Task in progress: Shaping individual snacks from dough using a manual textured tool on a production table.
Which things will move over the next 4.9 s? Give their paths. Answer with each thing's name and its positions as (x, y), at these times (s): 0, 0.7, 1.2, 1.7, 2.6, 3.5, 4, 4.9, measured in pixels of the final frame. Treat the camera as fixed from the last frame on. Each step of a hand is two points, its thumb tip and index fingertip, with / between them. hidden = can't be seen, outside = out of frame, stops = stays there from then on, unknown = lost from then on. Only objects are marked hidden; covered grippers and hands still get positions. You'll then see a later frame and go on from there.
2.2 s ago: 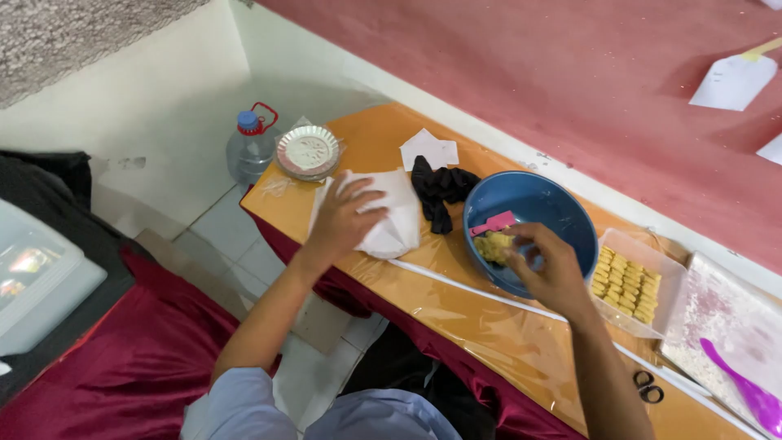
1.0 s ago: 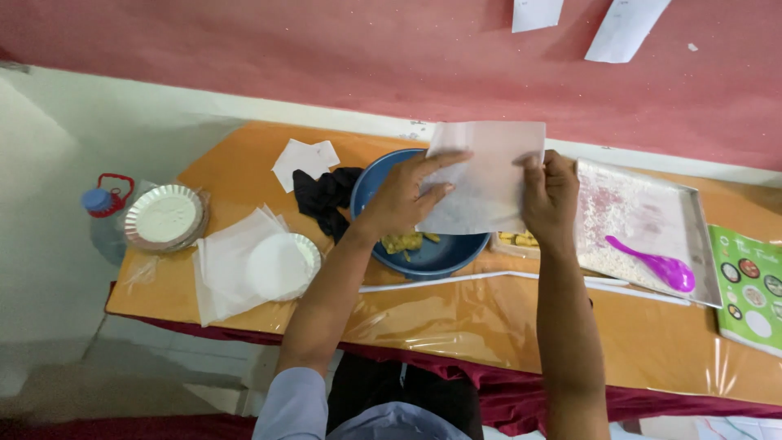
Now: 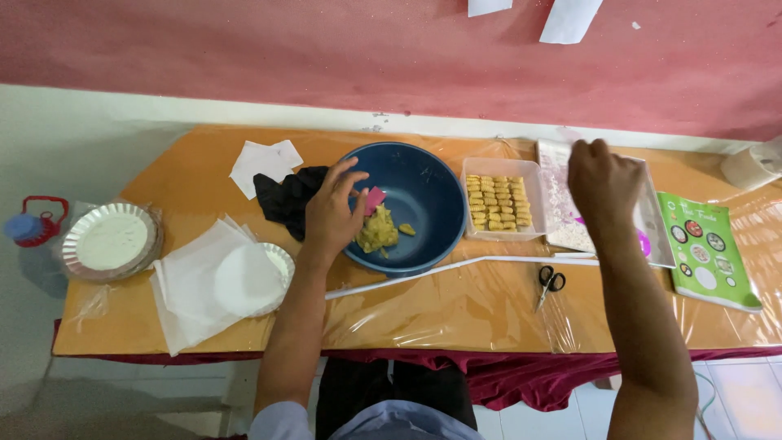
translucent white paper sheet: (567, 156) (502, 185) (363, 212) (278, 164) (292, 168) (294, 168) (300, 171) (403, 206)
small ridged dough snack: (407, 229) (407, 229) (406, 227) (405, 226) (518, 203) (523, 218) (525, 221) hidden
left hand: (365, 190)/(366, 178) (347, 185)/(354, 178) (338, 193)/(314, 150) (269, 159)/(256, 156) (281, 167)/(267, 157) (282, 165)/(268, 163) (287, 167)/(272, 166) (358, 194)/(359, 199)
right hand: (601, 156)/(585, 173) (486, 155)/(493, 160) (375, 165)/(363, 166) (408, 233)/(409, 221) (520, 213)/(519, 203) (529, 231)/(526, 227) (527, 228)/(523, 225) (456, 200)/(443, 185)

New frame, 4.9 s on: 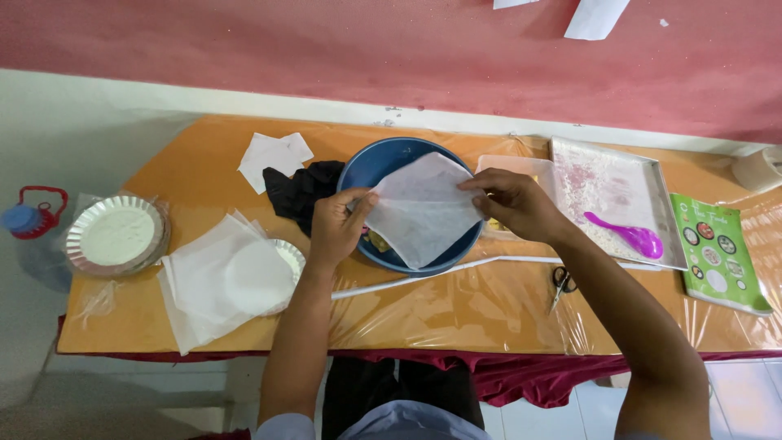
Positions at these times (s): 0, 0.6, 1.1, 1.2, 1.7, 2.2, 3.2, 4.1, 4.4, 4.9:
translucent white paper sheet: (423, 208) (579, 153) (546, 167) (524, 167) (532, 171) (523, 199) (514, 207) (512, 206) (515, 207) (516, 200)
left hand: (376, 195)/(377, 199) (359, 193)/(360, 176) stops
right hand: (476, 201)/(463, 186) (645, 168)/(623, 130) (547, 194)/(534, 173) (532, 194)/(518, 172) (566, 191)/(577, 160) (553, 212)/(557, 181) (496, 190)/(498, 186) (481, 178)/(485, 182) (488, 174)/(488, 178) (520, 220)/(515, 179)

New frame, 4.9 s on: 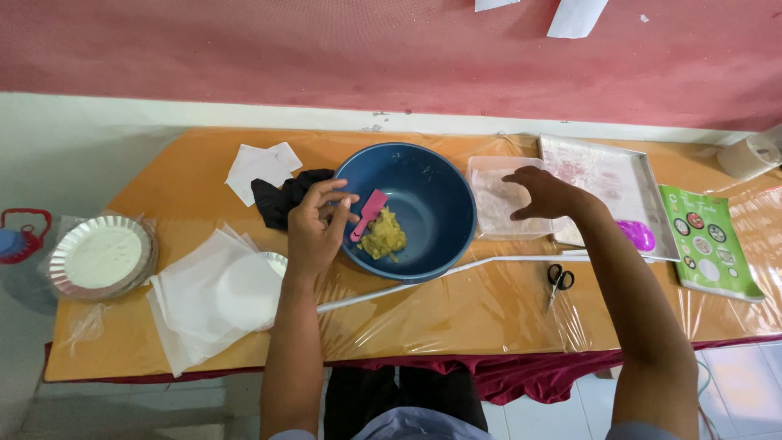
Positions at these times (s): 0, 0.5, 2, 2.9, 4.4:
small pinch of yellow dough: hidden hidden hidden (393, 219) (439, 139)
large lump of yellow dough: (382, 235) (382, 235) (382, 235) (385, 239) (376, 253)
left hand: (345, 200)/(348, 184) (346, 199)/(347, 184) (350, 196)/(353, 180) (396, 233)/(390, 190) (444, 169)/(443, 119)
right hand: (510, 220)/(503, 179) (492, 224)/(496, 184) (392, 224)/(373, 213) (396, 225)/(386, 222) (440, 142)/(448, 135)

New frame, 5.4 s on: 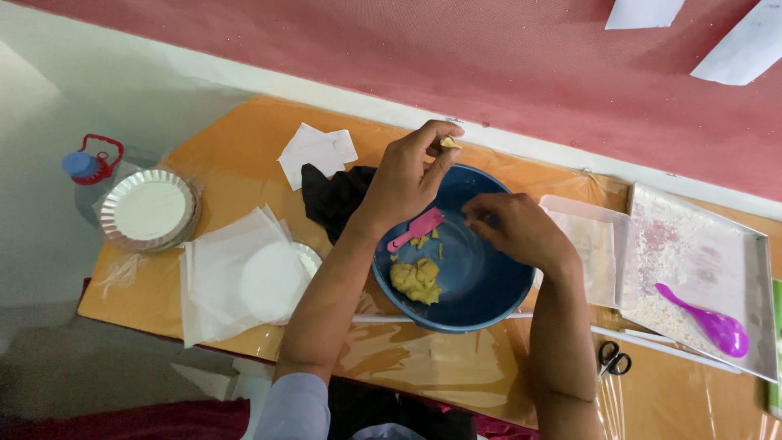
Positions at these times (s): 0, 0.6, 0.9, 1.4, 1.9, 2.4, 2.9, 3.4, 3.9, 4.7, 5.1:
small pinch of yellow dough: (450, 143) (464, 160) (463, 155) (461, 147) (475, 162) (478, 165) (460, 155) (448, 149) (459, 165) (493, 190) (493, 203)
left hand: (458, 151)/(460, 135) (467, 167)/(481, 163) (471, 156)/(480, 168) (461, 150)/(480, 150) (472, 165)/(484, 146) (494, 177)/(499, 159) (465, 155)/(483, 162) (456, 148)/(456, 180) (454, 159)/(466, 185) (440, 228)/(431, 220) (412, 236)/(410, 230)
right hand: (470, 223)/(464, 214) (463, 229)/(458, 219) (451, 258)/(443, 246) (447, 249)/(449, 246) (492, 186)/(495, 182) (492, 186)/(487, 174) (532, 193)/(509, 177) (530, 194)/(507, 184) (494, 202)/(485, 185) (490, 197)/(496, 172) (494, 213)/(491, 195)

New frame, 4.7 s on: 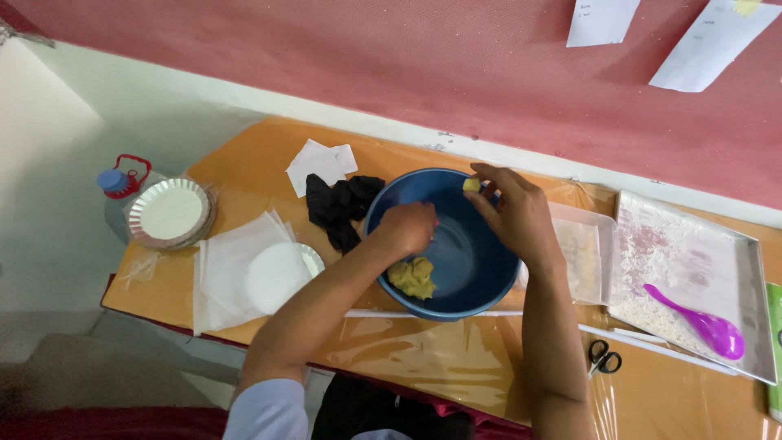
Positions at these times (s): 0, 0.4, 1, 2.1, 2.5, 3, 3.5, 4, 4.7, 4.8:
pink ridged shaping paddle: (418, 222) (419, 219) (480, 189) (491, 190) (497, 178) (512, 185) (514, 190) stops
small pinch of yellow dough: (472, 186) (471, 196) (483, 194) (491, 199) (497, 186) (513, 196) (517, 198) (519, 195) (518, 200) (518, 202)
left hand: (433, 230)/(425, 224) (408, 240)/(407, 235) (457, 198)/(474, 194) (465, 204)/(468, 205) (472, 194)/(479, 191) (487, 203)/(488, 199) (484, 207)/(491, 201) (477, 210)/(482, 213) stops
right hand: (469, 192)/(473, 169) (472, 205)/(468, 189) (477, 200)/(487, 187) (484, 199)/(491, 200) (512, 188)/(499, 183) (505, 189)/(491, 201) (511, 191)/(495, 207) (514, 188)/(493, 213) (498, 194)/(494, 218) (493, 197)/(491, 217)

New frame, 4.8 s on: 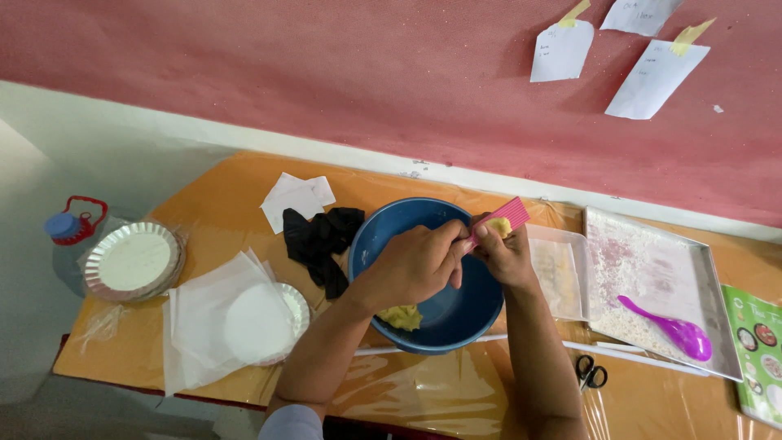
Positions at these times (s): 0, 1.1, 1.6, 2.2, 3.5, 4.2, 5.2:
left hand: (466, 242)/(471, 240) (489, 224)/(481, 245) (493, 225)/(477, 251) (491, 222)/(480, 247) (484, 221)/(469, 241) stops
right hand: (475, 222)/(475, 242) (505, 223)/(481, 239) (497, 222)/(480, 239) (505, 212)/(490, 238) (507, 208)/(499, 214) (515, 209)/(502, 223) (531, 208)/(511, 225)

